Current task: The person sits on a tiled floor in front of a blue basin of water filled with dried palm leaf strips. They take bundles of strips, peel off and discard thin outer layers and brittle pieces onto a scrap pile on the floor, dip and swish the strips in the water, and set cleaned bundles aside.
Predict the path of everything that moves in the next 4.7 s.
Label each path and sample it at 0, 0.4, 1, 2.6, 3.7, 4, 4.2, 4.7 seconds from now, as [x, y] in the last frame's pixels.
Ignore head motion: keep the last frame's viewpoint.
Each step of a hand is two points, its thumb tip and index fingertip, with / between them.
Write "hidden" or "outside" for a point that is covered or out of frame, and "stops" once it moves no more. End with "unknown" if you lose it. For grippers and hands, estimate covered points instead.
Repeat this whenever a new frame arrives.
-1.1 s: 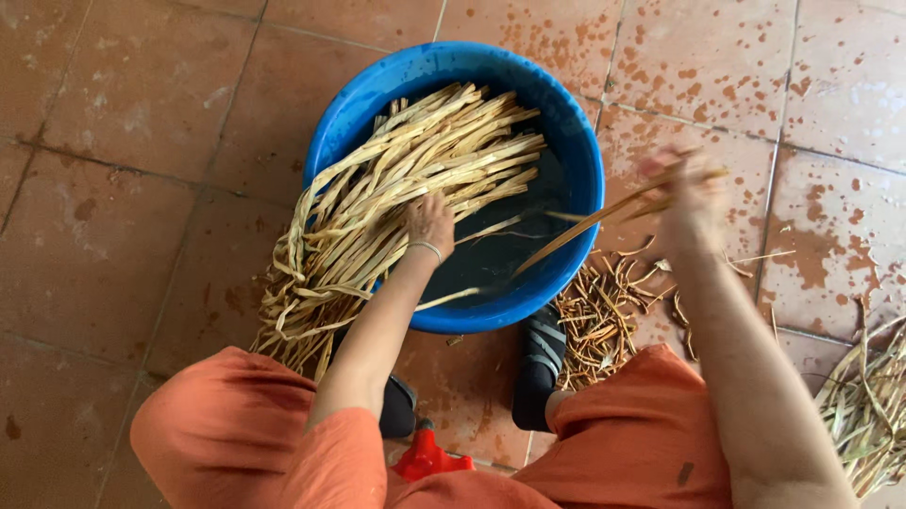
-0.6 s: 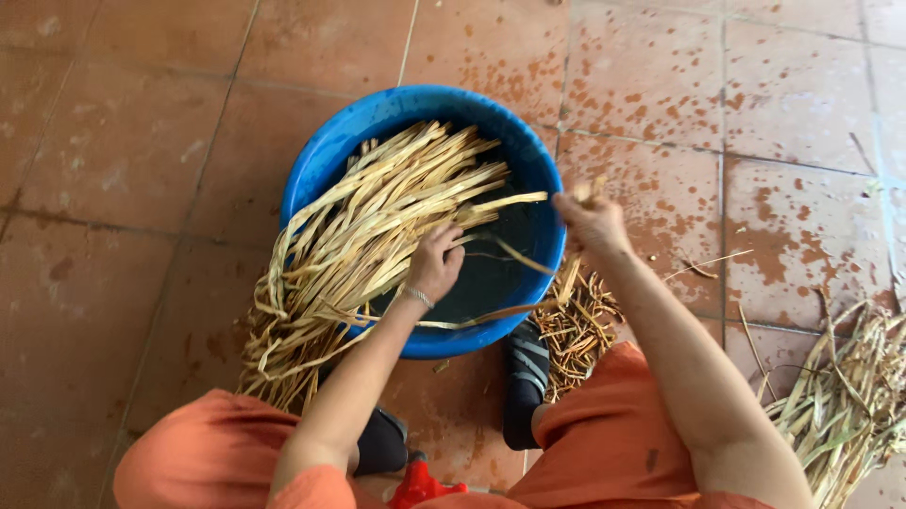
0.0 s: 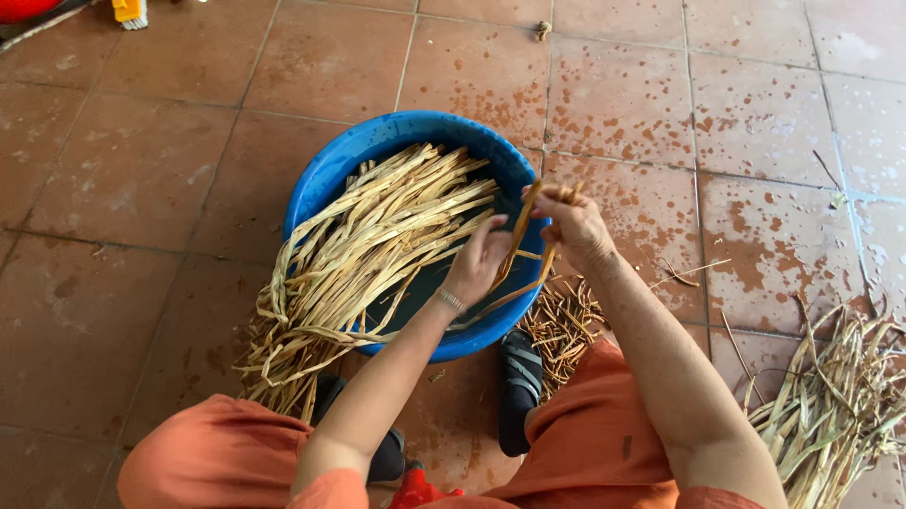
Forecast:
small bunch of tan palm leaf strips: [535, 240] [524, 238] [541, 232] [626, 265] [549, 247] [540, 242] [536, 244] [531, 246]
left hand: [509, 241]/[511, 227] [516, 201]/[521, 214] [539, 240]/[528, 245] [420, 325]/[423, 320] [499, 278]/[499, 266] [521, 215]/[527, 217] [530, 202]/[536, 213] [523, 204]/[527, 209]
right hand: [538, 202]/[530, 195] [525, 178]/[502, 191] [569, 148]/[568, 161] [758, 220]/[763, 221] [570, 192]/[564, 202] [539, 196]/[527, 191] [544, 180]/[525, 183] [544, 184]/[522, 180]

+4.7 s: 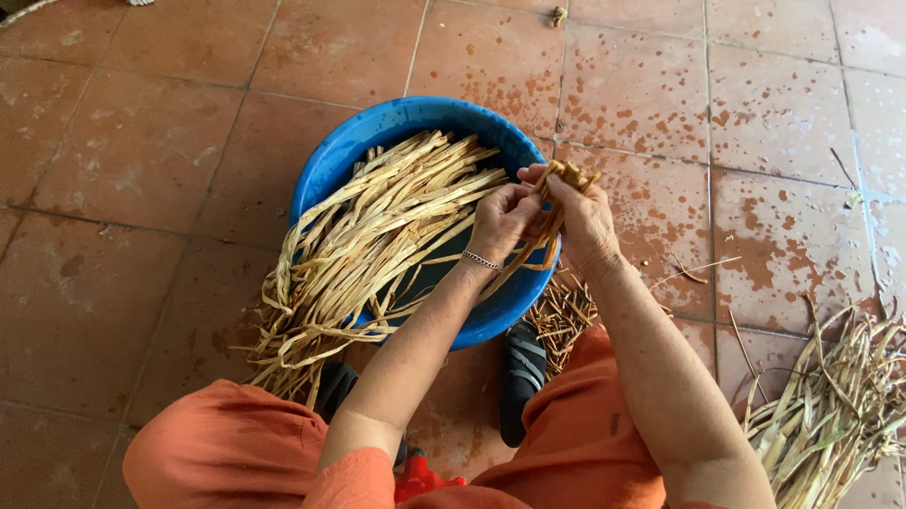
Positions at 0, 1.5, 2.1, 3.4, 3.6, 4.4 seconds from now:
small bunch of tan palm leaf strips: [541, 238] [595, 250] [631, 272] [563, 246] [556, 251] [509, 241]
left hand: [534, 194]/[538, 199] [567, 292]/[558, 298] [442, 329]/[437, 331] [503, 279]/[511, 266] [509, 269]/[506, 255] [504, 188]/[511, 178]
right hand: [557, 174]/[535, 170] [729, 175]/[717, 176] [789, 224]/[778, 228] [596, 179]/[588, 187] [572, 186]/[567, 186] [508, 165]/[498, 180]

